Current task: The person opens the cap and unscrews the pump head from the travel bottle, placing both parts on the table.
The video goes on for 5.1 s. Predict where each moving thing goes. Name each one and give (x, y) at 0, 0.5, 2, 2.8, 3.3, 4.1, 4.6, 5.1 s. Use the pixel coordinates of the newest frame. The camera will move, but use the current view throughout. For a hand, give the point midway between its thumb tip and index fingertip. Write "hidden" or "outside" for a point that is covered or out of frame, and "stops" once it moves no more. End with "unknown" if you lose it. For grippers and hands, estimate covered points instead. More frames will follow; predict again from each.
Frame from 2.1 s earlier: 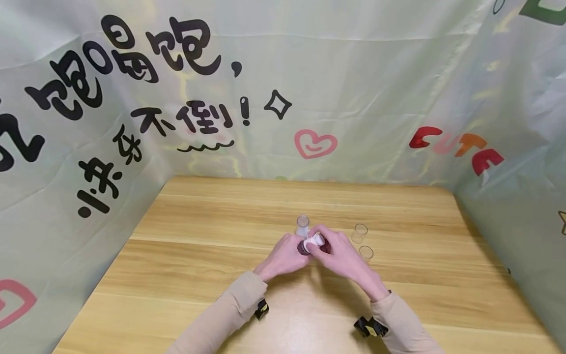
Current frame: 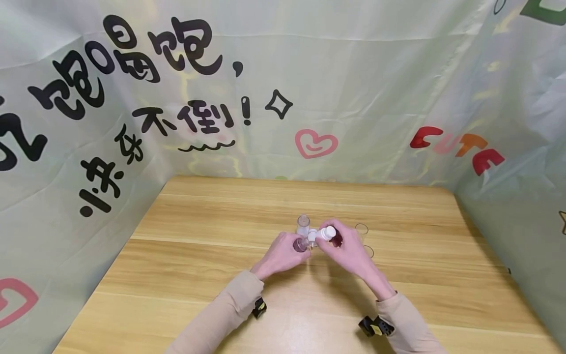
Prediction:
white pump head: (327, 233) (329, 232) (326, 253) stops
right hand: (323, 238) (326, 240) (332, 260) (330, 258) (328, 254) (330, 244) stops

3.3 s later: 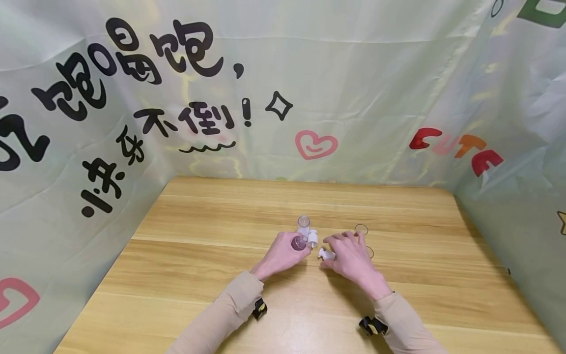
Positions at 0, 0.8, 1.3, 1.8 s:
left hand: (311, 253) (316, 239) (318, 243) (318, 249)

